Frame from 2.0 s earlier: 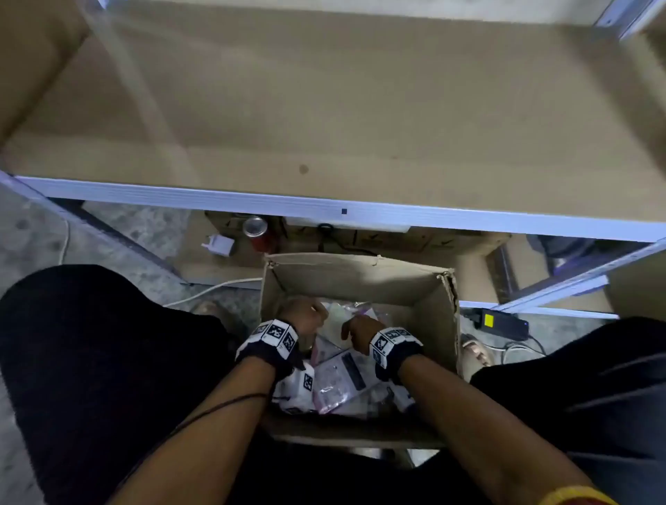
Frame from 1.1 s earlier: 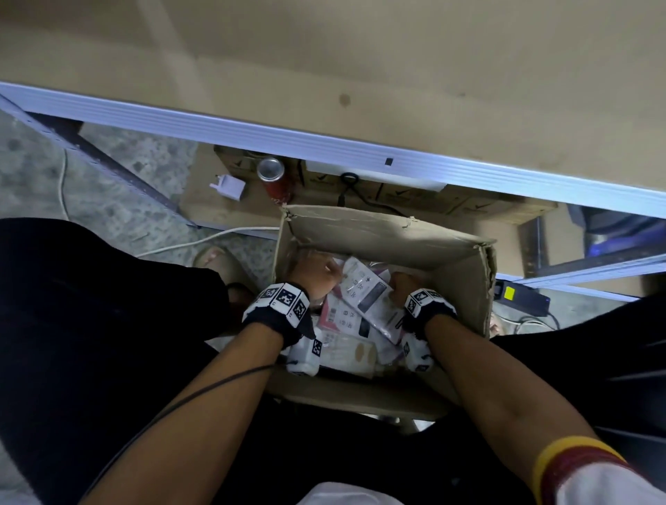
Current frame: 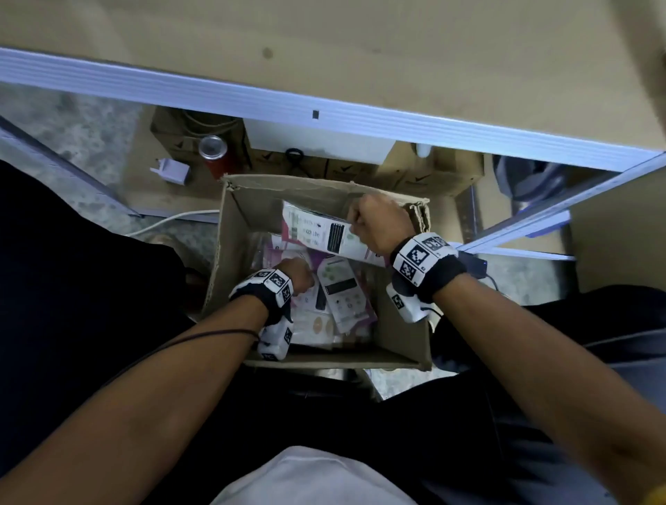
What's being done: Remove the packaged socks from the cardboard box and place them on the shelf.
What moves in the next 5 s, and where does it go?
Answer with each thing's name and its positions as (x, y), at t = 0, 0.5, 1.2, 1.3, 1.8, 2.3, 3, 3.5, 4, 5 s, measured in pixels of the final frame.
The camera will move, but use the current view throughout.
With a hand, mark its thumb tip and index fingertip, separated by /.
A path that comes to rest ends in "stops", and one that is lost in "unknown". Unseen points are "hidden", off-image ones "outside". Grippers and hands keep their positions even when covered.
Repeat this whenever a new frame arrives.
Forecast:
pink and white sock packs: (331, 235) (331, 213) (336, 221) (335, 223) (330, 229) (333, 233) (326, 237) (316, 235) (361, 207) outside
purple and white sock packs: hidden hidden hidden hidden (315, 318) (325, 309) (334, 316) (332, 289) (327, 265) outside
left hand: (309, 279)/(304, 285) (356, 275)/(358, 263) (343, 269)/(350, 251) (332, 270)/(339, 257) (297, 299)/(304, 282) (311, 290)/(318, 275) (328, 308)/(324, 291) (329, 278)/(320, 267) (317, 254)/(315, 235) outside
right hand: (356, 226)/(353, 228) (357, 203)/(355, 202) (360, 211)/(359, 212) (360, 212)/(358, 214) (354, 218)/(353, 218) (356, 223)/(355, 223) (350, 223)/(344, 225) (344, 224)/(340, 222) (392, 175)/(386, 167) outside

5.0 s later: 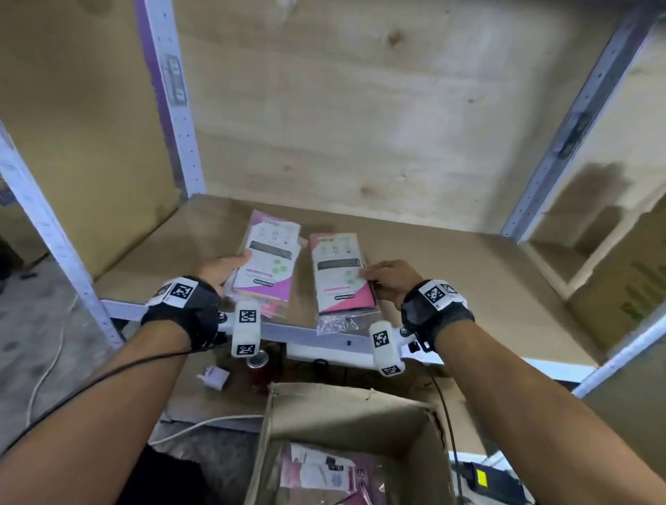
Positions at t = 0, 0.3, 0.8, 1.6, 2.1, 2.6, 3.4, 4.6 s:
pink and white sock packs: (341, 276) (316, 263) (282, 237) (276, 233) stops
purple and white sock packs: (268, 259) (258, 249) (236, 227) (230, 228) stops
cream sock pack with green label: hidden hidden hidden hidden outside outside outside (372, 482)
left hand: (254, 258)/(259, 268) (242, 245)/(237, 248) (218, 223)/(213, 223) (275, 261)/(273, 261) (345, 424)/(341, 438) (326, 465)/(320, 482) (320, 470)/(308, 471) (302, 496)/(294, 492)
right hand: (358, 278)/(365, 280) (332, 260)/(341, 262) (297, 239)/(302, 242) (349, 294)/(351, 296) (397, 454)/(397, 463) (359, 498)/outside outside (393, 469)/(386, 464)

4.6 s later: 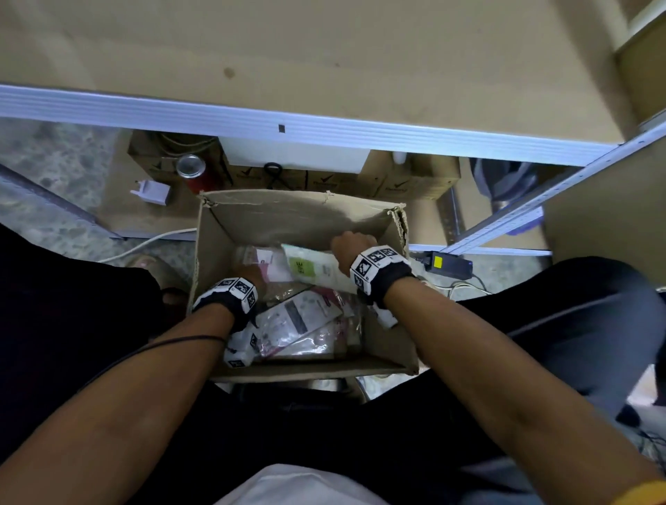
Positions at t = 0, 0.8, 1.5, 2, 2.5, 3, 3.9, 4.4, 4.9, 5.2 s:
cream sock pack with green label: (321, 269) (325, 232) (320, 240) (326, 245) (316, 247) (317, 251) outside outside outside outside
pink and white sock pack: (297, 319) (306, 316) (293, 338) (293, 340) (289, 338) (292, 303) outside outside outside outside
left hand: (263, 283)/(257, 280) (284, 310)/(282, 296) (272, 316)/(276, 311) (270, 323)/(272, 315) (265, 315)/(270, 313) (261, 278)/(269, 279) outside outside outside outside
right hand: (345, 255)/(340, 252) (352, 215)/(350, 214) (351, 222)/(342, 217) (354, 226)/(348, 227) (344, 224)/(338, 224) (344, 222)/(337, 216) outside outside outside outside

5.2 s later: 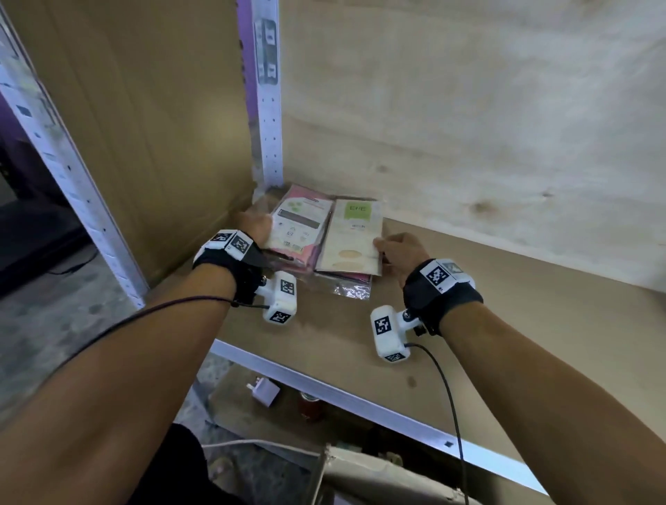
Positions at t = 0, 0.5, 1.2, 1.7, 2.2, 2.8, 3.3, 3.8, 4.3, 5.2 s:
left hand: (267, 218)/(258, 219) (291, 232)/(287, 220) outside outside outside outside outside outside outside outside
right hand: (374, 242)/(379, 246) (408, 301)/(401, 294) outside outside outside outside outside outside outside outside

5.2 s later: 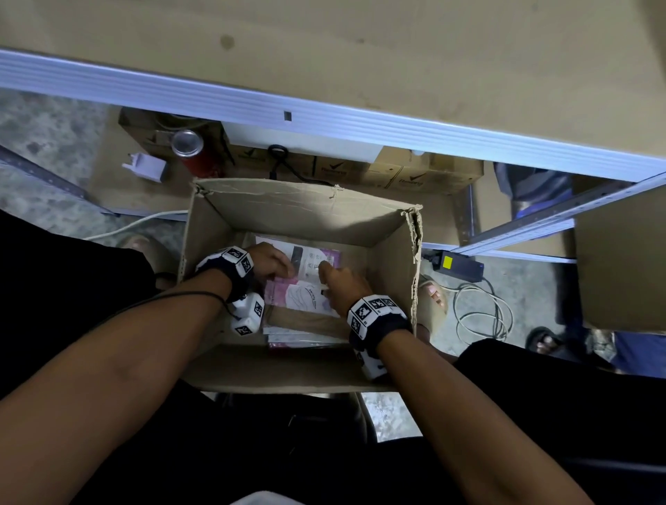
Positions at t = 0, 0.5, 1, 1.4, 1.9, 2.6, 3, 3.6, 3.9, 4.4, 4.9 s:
beige sock packs with pink label: (304, 307) (306, 336) (304, 335) (304, 335) (304, 334) (302, 334) (299, 326) (297, 306) (306, 295) (343, 212) (326, 16)
pink and purple sock packs: hidden hidden hidden hidden (306, 270) (303, 269) (304, 272) (288, 254) (278, 228) (284, 50) outside
left hand: (291, 276)/(295, 276) (289, 281)/(291, 273) (278, 301)/(281, 285) (287, 302)/(291, 298) (280, 253)/(284, 256) (275, 250)/(282, 252) (283, 256)/(283, 254) (279, 233)/(288, 237) (274, 204)/(285, 207) outside outside
right hand: (330, 298)/(324, 281) (323, 318)/(319, 310) (321, 321)/(317, 313) (319, 322)/(316, 314) (320, 322)/(319, 315) (320, 322)/(317, 314) (319, 308)/(315, 297) (324, 284)/(323, 281) (337, 267)/(333, 261) (408, 163)/(415, 135) outside

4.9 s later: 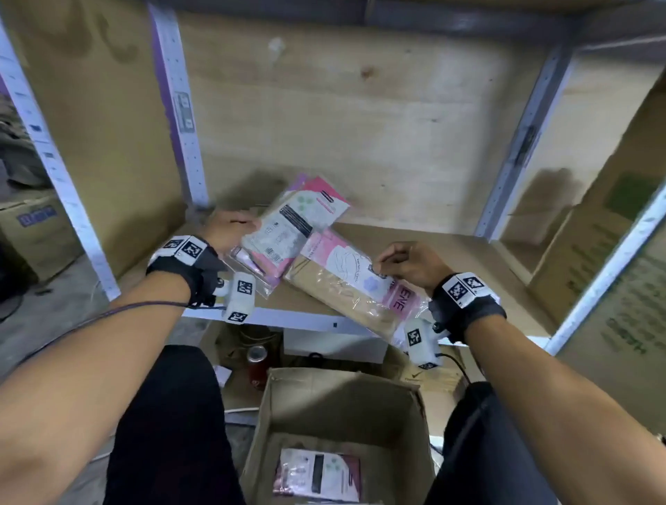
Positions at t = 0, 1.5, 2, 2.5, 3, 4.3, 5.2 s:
beige sock packs with pink label: (354, 286) (260, 223) (260, 223) (260, 223) (260, 223) hidden hidden
pink and purple sock packs: (290, 225) (216, 218) (216, 218) (216, 218) (216, 218) hidden hidden
left hand: (255, 228)/(255, 222) (211, 222)/(205, 222) (287, 280)/(289, 281) (335, 379)/(331, 394) (327, 413)/(321, 426) (312, 443)/(311, 450) (315, 449)/(310, 462)
right hand: (376, 272)/(377, 267) (285, 229)/(285, 228) (342, 320)/(337, 318) (374, 411)/(376, 417) (354, 425)/(352, 429) outside outside

